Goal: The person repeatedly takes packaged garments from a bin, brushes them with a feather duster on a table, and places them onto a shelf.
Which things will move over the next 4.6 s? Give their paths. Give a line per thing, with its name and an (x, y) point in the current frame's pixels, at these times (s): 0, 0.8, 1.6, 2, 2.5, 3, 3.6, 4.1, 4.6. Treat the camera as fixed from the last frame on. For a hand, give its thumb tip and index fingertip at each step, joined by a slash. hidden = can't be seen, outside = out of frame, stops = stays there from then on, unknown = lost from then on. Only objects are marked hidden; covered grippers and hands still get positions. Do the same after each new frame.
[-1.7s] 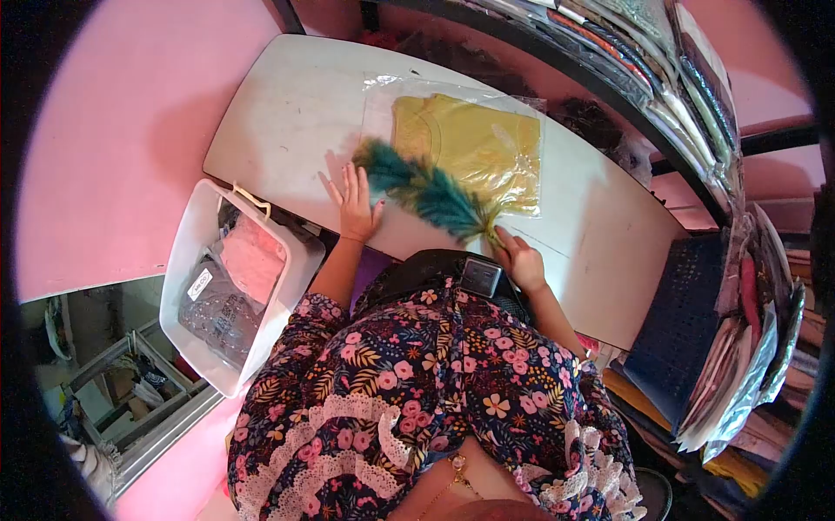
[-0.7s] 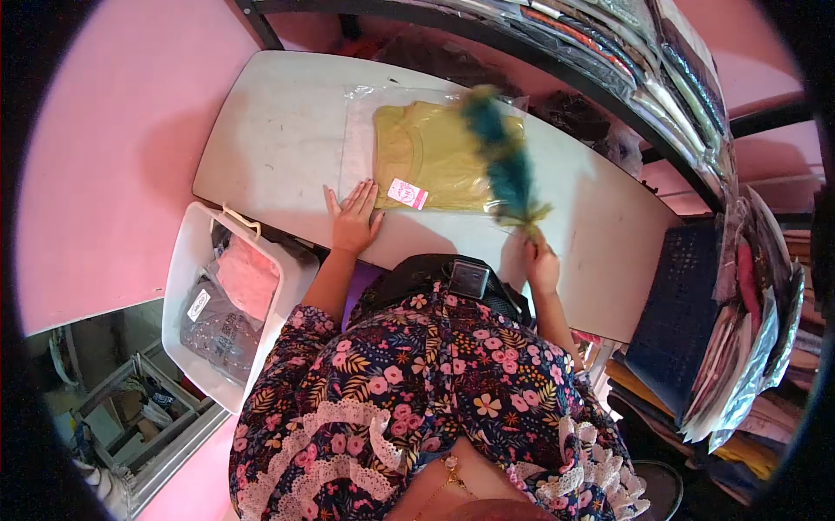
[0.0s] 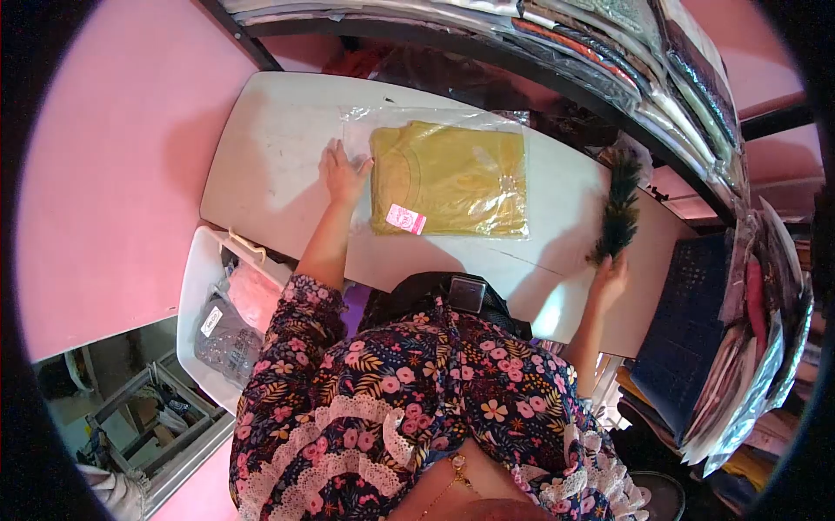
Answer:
green feather duster: (618, 215) (649, 219) (605, 216) (491, 171) (449, 188) (405, 232) (444, 163) (479, 162) (459, 219)
bagged mustard-yellow garment: (444, 178) (482, 129) (449, 180) stops
left hand: (368, 159)/(344, 142) (361, 130)/(359, 118) (364, 243)/(364, 221) (365, 241)/(362, 220) (338, 218)/(324, 196) (352, 220)/(338, 196) (400, 230)/(386, 197) stops
right hand: (610, 257)/(623, 248) (585, 147)/(589, 138) (578, 278)/(593, 270) (508, 245)/(513, 226) (488, 254)/(486, 237) (471, 274)/(463, 259) (479, 223)/(479, 206) (510, 235)/(510, 218) (515, 283)/(512, 267)

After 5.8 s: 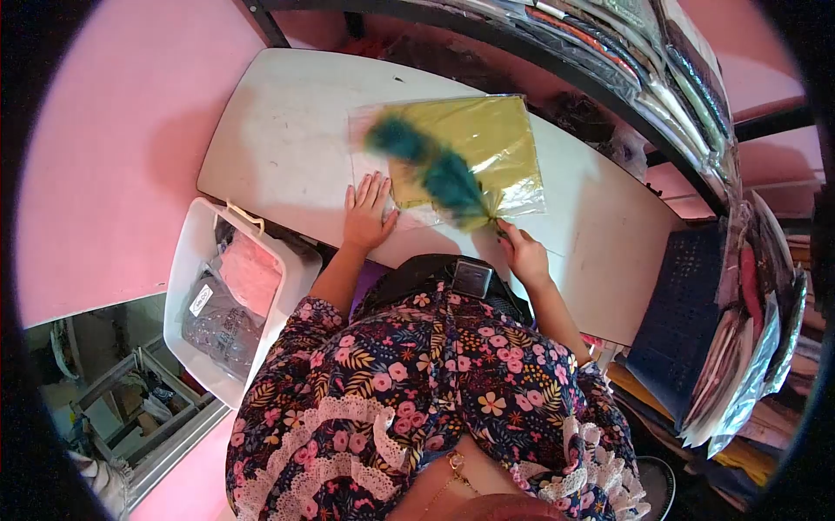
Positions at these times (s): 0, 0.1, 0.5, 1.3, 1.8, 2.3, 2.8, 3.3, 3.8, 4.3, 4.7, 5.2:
green feather duster: (444, 175) (459, 165) (424, 155) (522, 175) (622, 202) stops
bagged mustard-yellow garment: (459, 151) (459, 151) (459, 151) (459, 151) (465, 137) (445, 140) (439, 144) (411, 55) (425, 112) (423, 121) (422, 116) (419, 111)
left hand: (394, 211)/(386, 179) (393, 211)/(385, 178) (395, 210)/(375, 174) (395, 214)/(385, 179) (396, 224)/(402, 218) (357, 194)/(355, 190) (367, 156)/(370, 157) (343, 129)/(354, 114) (381, 209)/(390, 198) (373, 180)/(362, 166) (374, 203)/(381, 175) (376, 200)/(376, 173)
right hand: (504, 241)/(501, 222) (507, 235)/(505, 216) (480, 217)/(479, 199) (537, 253)/(545, 238) (549, 194)/(554, 180) (492, 169)/(496, 166) (439, 86)/(441, 79) (521, 95)/(521, 86) (497, 187)/(493, 182) (495, 170)/(498, 162) (486, 189)/(481, 167) (483, 170)/(480, 159)

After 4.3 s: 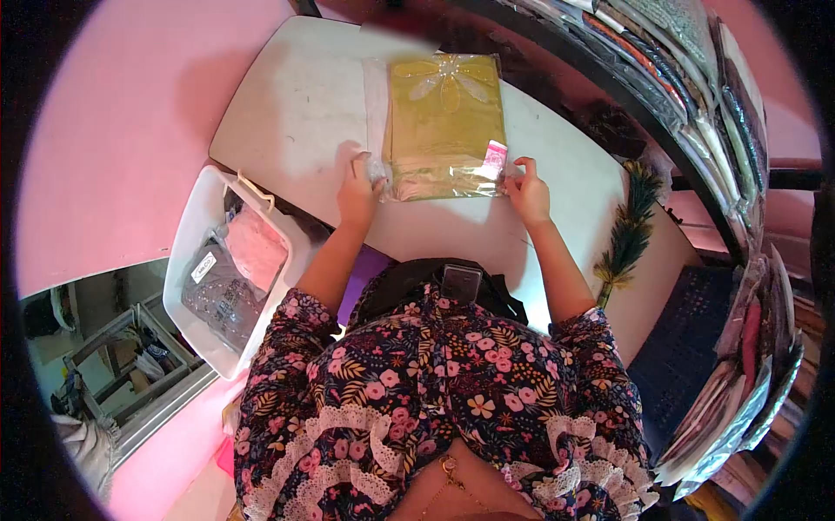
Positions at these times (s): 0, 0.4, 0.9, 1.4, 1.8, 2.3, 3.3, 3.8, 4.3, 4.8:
bagged mustard-yellow garment: (442, 126) (443, 122) (435, 117) (477, 97) (453, 175) (483, 153) outside (697, 7) (692, 10) (688, 23)
left hand: (380, 180)/(369, 165) (381, 207)/(389, 178) (383, 204)/(385, 175) (365, 50)/(369, 53) (407, 105)/(404, 99) (430, 93)/(437, 78) unknown
right hand: (510, 180)/(515, 171) (501, 202)/(498, 179) (500, 182)/(498, 170) (601, 92)/(603, 85) (526, 121)/(537, 116) (576, 139)/(568, 128) unknown

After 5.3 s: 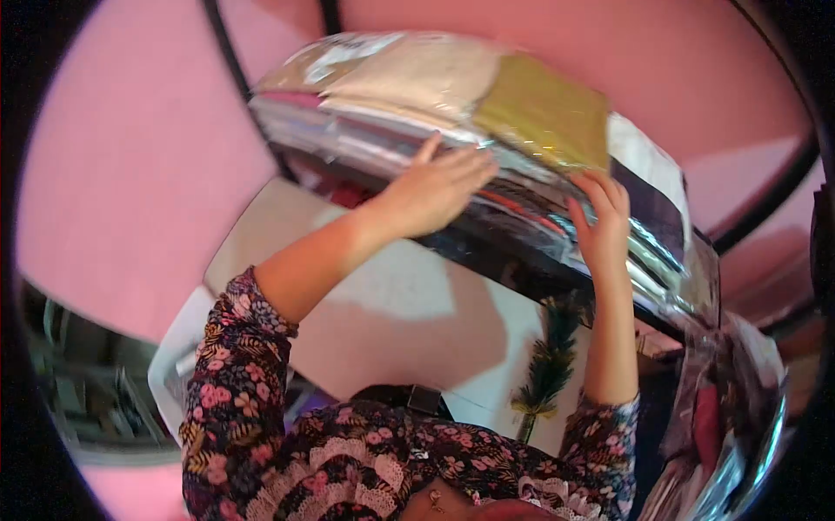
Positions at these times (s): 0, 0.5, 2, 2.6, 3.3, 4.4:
green feather duster: (544, 371) (544, 371) (544, 371) (544, 371) (531, 357) (372, 324)
gray sequined garment in silver-backed bag: (158, 269) (158, 269) (135, 374) (141, 346) (204, 211) (360, 293)
left hand: (463, 197)/(491, 167) (226, 387)/(230, 368) (142, 359)/(139, 350) (145, 348)/(143, 340) (159, 212)/(164, 210) (280, 284)/(285, 283)
right hand: (575, 199)/(579, 178) (343, 375)/(342, 365) (322, 371)/(325, 354) (401, 372)/(405, 357) (463, 396)/(484, 396) (368, 350)/(370, 334)

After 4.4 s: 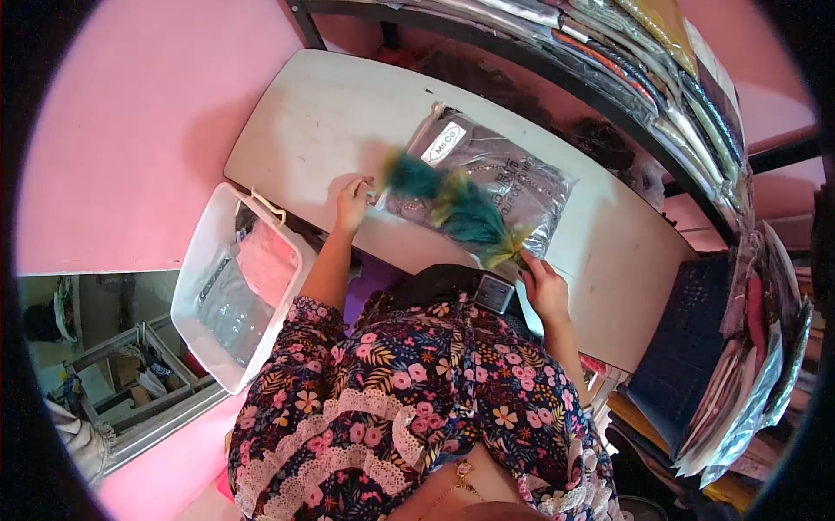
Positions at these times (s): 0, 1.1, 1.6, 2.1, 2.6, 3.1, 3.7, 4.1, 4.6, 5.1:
green feather duster: (465, 211) (555, 179) (564, 191) (576, 207) (462, 202) (521, 212) (572, 191) (612, 233) (625, 236) (625, 236)
gray sequined garment in silver-backed bag: (480, 185) (479, 188) (479, 188) (479, 188) (479, 188) (479, 188) (479, 188) (486, 191) (489, 197) (489, 158)
right hand: (526, 270)/(529, 248) (559, 249)/(568, 234) (565, 255)/(575, 240) (564, 278)/(574, 264) (517, 257)/(516, 239) (548, 287)/(554, 272) (568, 267)/(577, 251) (602, 294)/(616, 284) (575, 185)/(578, 185) (626, 247)/(639, 232)

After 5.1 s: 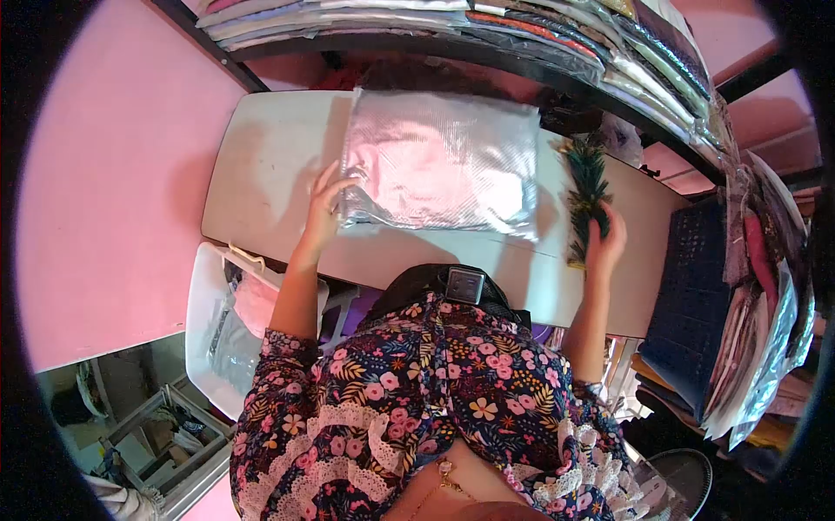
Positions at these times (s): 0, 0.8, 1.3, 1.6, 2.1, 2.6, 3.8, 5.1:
green feather duster: (587, 208) (454, 185) (429, 171) (459, 153) (395, 180) (444, 185) (474, 194) (559, 203)
left hand: (346, 199)/(352, 176) (344, 219)/(345, 214) (335, 197)/(317, 177) (378, 220)/(365, 186) (377, 227)/(369, 196) (377, 222)/(370, 191) unknown
right hand: (593, 222)/(603, 204) (499, 253)/(500, 236) (474, 236)/(474, 218) (487, 225)/(489, 207) (462, 229)/(456, 209) (507, 250)/(506, 231) (519, 268)/(520, 251) (551, 272)/(565, 258)

